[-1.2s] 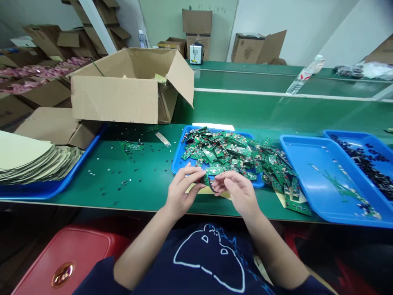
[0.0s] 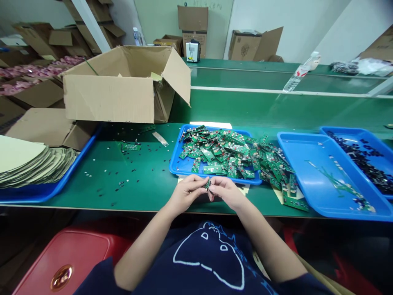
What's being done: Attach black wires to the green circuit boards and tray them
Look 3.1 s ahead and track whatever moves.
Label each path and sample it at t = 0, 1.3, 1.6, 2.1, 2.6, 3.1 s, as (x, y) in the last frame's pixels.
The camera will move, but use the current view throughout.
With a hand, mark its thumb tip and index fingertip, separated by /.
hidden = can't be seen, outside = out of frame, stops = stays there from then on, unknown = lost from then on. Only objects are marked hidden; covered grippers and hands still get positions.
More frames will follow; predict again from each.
green circuit board: (208, 186) (314, 183) stops
left hand: (206, 190)/(211, 181) (219, 205)/(220, 196) (227, 198)/(232, 191) (236, 195)/(239, 185) (198, 202)/(197, 196) (190, 203)/(185, 188)
right hand: (207, 188)/(212, 193) (325, 177)/(341, 171) (255, 197)/(250, 188) (249, 193)/(247, 191) (214, 203)/(207, 199) (198, 204)/(191, 193)

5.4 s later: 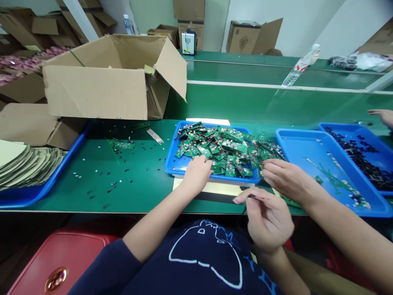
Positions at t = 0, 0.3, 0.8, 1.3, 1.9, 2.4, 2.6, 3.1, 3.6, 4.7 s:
green circuit board: (215, 168) (206, 170) (206, 198) (206, 197) (210, 197) (197, 172) (194, 174) (202, 179) (205, 178) (205, 192)
long thin black strip: (244, 209) (230, 179) (216, 182) (214, 181) (218, 189) (218, 186) (222, 191) (222, 204) (225, 202) (221, 180)
left hand: (211, 171)/(211, 167) (211, 176)/(210, 172) (212, 186)/(221, 188) (211, 182)/(211, 197) (215, 192)/(213, 212) (194, 177)/(202, 165) (192, 179)/(200, 173) (197, 183)/(207, 176) (199, 182)/(206, 170) (204, 192)/(214, 198)
right hand: (246, 202)/(251, 191) (233, 184)/(227, 174) (219, 189)/(211, 165) (218, 189)/(213, 164) (222, 186)/(210, 183) (241, 239)/(223, 220) (271, 197)/(258, 184) (213, 189)/(213, 200) (209, 183)/(210, 188) (217, 179)/(212, 182)

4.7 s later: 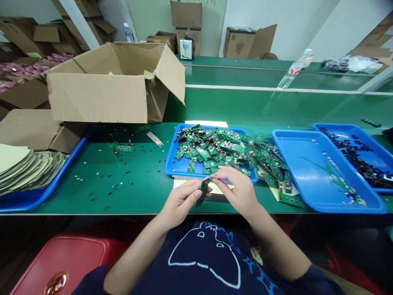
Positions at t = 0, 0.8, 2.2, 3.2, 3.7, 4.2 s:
green circuit board: (203, 191) (200, 206) (209, 189) (265, 174) (302, 175) (301, 176)
green circuit board: (192, 166) (192, 166) (192, 166) (191, 168) (183, 160) (190, 178)
long thin black strip: (219, 179) (220, 185) (246, 210) (294, 200) (323, 166) (230, 176)
left hand: (202, 191)/(212, 197) (205, 204)/(210, 217) (201, 194)/(216, 183) (198, 171)/(197, 165) (186, 163)/(189, 164) (197, 180)/(197, 179)
right hand: (215, 179)/(210, 182) (219, 191)/(211, 194) (208, 196)/(212, 209) (270, 169)/(283, 165) (308, 165)/(320, 170) (223, 180)/(221, 178)

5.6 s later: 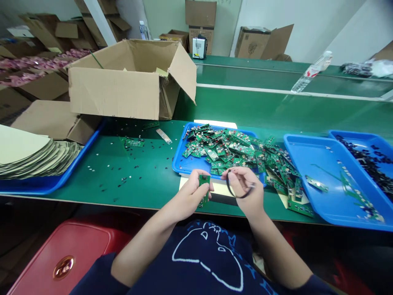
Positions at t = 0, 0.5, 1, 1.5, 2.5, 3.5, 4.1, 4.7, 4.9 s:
green circuit board: (204, 188) (210, 179) (211, 178) (208, 182) (214, 183) (206, 175) (211, 179) (208, 191) (211, 195)
long thin black strip: (236, 195) (216, 177) (216, 176) (215, 176) (228, 211) (214, 191) (225, 203) (219, 179) (218, 184)
left hand: (210, 185)/(211, 180) (212, 180)/(219, 179) (213, 179)/(217, 187) (209, 175)/(214, 182) (204, 188)/(216, 183) (203, 180)/(207, 164) (209, 185)/(215, 171) (209, 184)/(217, 188) (214, 192)/(220, 199)
right hand: (230, 175)/(229, 175) (220, 184)/(211, 168) (218, 184)/(211, 168) (221, 181)/(214, 179) (224, 183)/(218, 189) (209, 183)/(210, 182) (211, 182)/(213, 186) (223, 182)/(215, 177) (223, 185)/(213, 184)

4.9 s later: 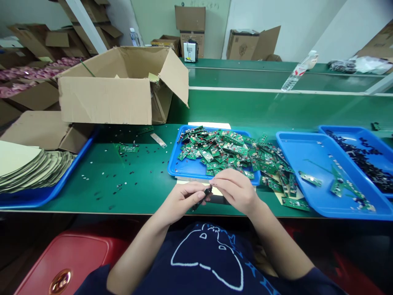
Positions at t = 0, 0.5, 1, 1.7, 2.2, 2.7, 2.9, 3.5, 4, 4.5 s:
green circuit board: (202, 197) (209, 190) (203, 187) (205, 180) (222, 182) (306, 180) (309, 183) stops
green circuit board: hidden hidden hidden hidden hidden hidden (179, 158) (200, 175) (199, 182) (198, 183)
long thin black strip: (212, 185) (238, 189) (233, 200) (231, 203) (234, 176) (321, 175) (320, 169) (220, 184) (213, 183) (211, 182)
left hand: (208, 194)/(215, 200) (201, 194)/(214, 189) (202, 190)/(213, 182) (203, 187)/(210, 173) (218, 190)/(223, 173) (184, 158)/(187, 151) (184, 160)/(187, 153) (198, 175)/(196, 171) (212, 183)/(205, 189) (212, 186)/(207, 190)
right hand: (217, 186)/(207, 186) (230, 167)/(220, 179) (211, 192)/(213, 204) (210, 185)/(215, 190) (230, 182)/(235, 177) (308, 175)/(321, 180) (301, 168)/(310, 172) (212, 180)/(220, 180) (218, 182)/(207, 179) (213, 183)/(211, 182)

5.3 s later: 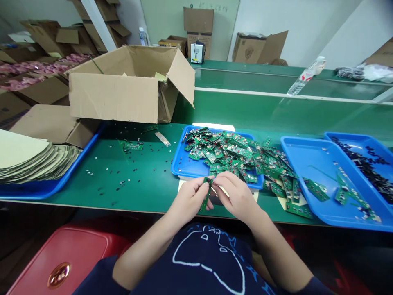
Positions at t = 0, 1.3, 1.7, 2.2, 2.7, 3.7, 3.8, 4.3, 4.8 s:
green circuit board: (207, 192) (205, 191) (207, 199) (207, 181) (206, 181) (209, 184) (210, 181) (207, 192) (211, 188)
long thin black strip: (216, 186) (219, 180) (216, 183) (222, 175) (220, 190) (219, 182) (220, 183) (217, 179) (223, 176)
left hand: (212, 185)/(215, 194) (207, 181)/(210, 196) (212, 185)/(215, 203) (209, 188)/(216, 172) (210, 186)/(213, 172) (212, 192)/(216, 174) (211, 190)/(215, 172) (208, 187)/(217, 192) (210, 193)/(217, 180)
right hand: (218, 187)/(212, 188) (215, 183)/(216, 172) (220, 182)/(214, 184) (218, 190)/(218, 176) (221, 192)/(213, 187) (212, 187)/(213, 181) (212, 185)/(214, 181) (221, 181)/(213, 180) (219, 184)/(218, 186)

